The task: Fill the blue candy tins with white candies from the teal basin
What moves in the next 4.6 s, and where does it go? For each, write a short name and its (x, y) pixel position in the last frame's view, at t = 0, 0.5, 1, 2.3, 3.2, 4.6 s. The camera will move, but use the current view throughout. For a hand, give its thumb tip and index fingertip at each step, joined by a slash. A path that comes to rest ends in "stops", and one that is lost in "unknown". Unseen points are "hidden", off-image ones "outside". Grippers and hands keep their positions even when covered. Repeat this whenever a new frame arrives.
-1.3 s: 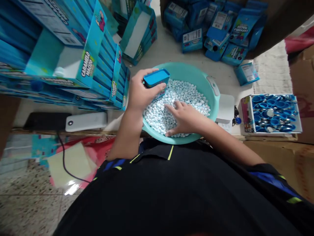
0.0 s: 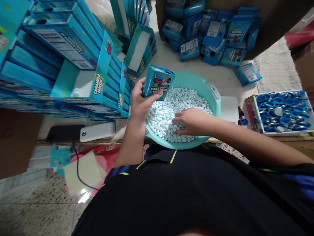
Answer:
blue candy tin: (158, 83) (155, 85) (159, 90) (165, 93) (178, 102) (176, 104)
handful of white candies: hidden hidden hidden (183, 106) (196, 86) (183, 102)
left hand: (164, 93)/(154, 80) (166, 91)/(153, 78) (169, 99)/(157, 89) (170, 101)/(167, 87) (182, 112)/(182, 97) (181, 115)/(180, 99)
right hand: (176, 132)/(174, 124) (185, 136)/(173, 108) (179, 121)/(168, 103) (173, 109)/(170, 107) (186, 84)/(186, 81) (184, 94)/(180, 105)

